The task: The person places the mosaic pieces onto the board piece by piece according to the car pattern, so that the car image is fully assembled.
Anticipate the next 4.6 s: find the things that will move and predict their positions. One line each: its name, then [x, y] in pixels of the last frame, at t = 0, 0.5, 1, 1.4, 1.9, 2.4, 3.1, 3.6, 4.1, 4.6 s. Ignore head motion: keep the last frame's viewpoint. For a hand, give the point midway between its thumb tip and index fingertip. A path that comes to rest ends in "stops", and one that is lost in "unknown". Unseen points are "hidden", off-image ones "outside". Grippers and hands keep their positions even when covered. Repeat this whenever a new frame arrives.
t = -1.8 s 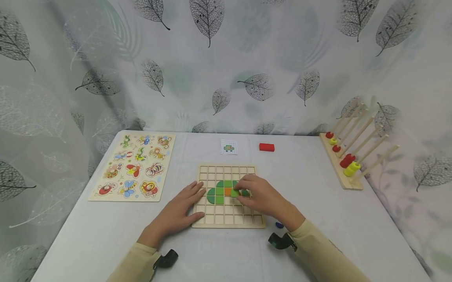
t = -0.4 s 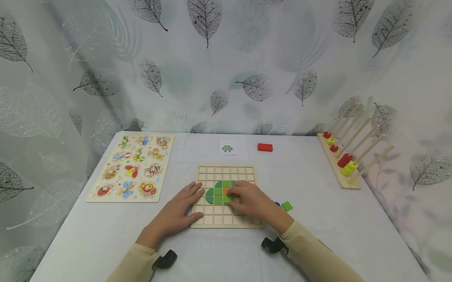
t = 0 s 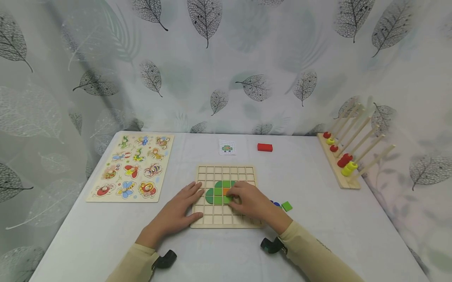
right hand: [229, 202] [229, 202] [229, 202] [230, 202] [232, 200] [241, 196] [250, 192] [257, 190] [265, 190] [274, 190]

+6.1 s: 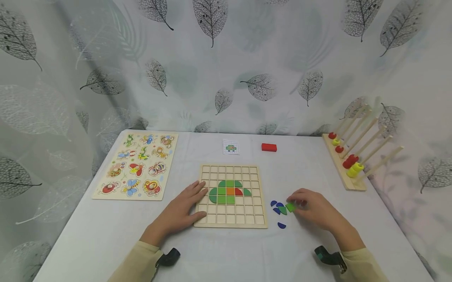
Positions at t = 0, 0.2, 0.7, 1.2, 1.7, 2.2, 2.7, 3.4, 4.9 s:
light green square tile: [290, 207] [290, 206] [289, 205] [287, 200] [283, 196] [276, 193] [270, 192] [261, 192] [244, 194]
right hand: [292, 208] [292, 209] [291, 206] [289, 202] [285, 199] [278, 197] [272, 195] [262, 195] [245, 197]

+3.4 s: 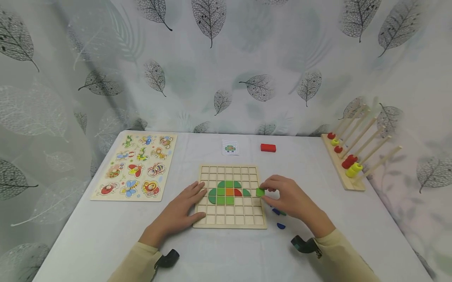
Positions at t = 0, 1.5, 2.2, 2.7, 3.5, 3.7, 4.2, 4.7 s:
light green square tile: [260, 193] [243, 195] [239, 200] stops
right hand: [262, 196] [245, 198] [241, 203] [241, 203] [241, 203] [242, 203] [248, 200] [260, 196]

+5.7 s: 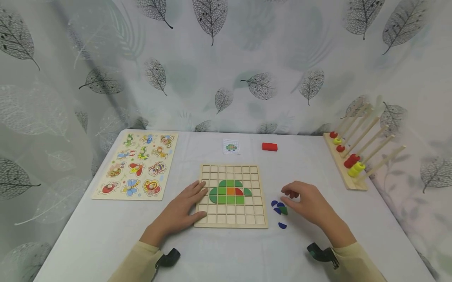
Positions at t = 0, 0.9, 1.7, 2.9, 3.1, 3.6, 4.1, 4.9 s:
dark green quarter-circle tile: [284, 210] [288, 208] [290, 206] [282, 196] [279, 195] [269, 193] [261, 194] [251, 199]
right hand: [282, 198] [290, 210] [290, 209] [282, 200] [278, 198] [268, 197] [260, 198] [251, 202]

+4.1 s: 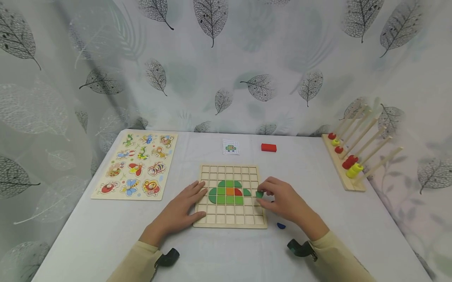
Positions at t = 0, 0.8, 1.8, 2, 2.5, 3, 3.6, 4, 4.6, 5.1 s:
dark green quarter-circle tile: [260, 194] [250, 199] stops
right hand: [259, 199] [250, 202] [249, 202] [249, 202] [254, 198] [265, 191] [274, 190] [276, 194] [273, 205] [271, 204]

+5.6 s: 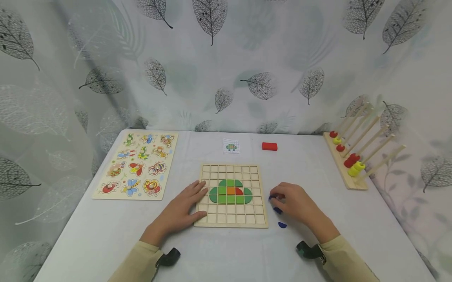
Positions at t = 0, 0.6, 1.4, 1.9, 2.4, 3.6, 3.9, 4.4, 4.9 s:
blue semicircle tile: [271, 197] [266, 195] [255, 193] [248, 193] [237, 197] [223, 205] stops
right hand: [272, 200] [267, 197] [255, 197] [249, 197] [238, 201] [223, 209] stops

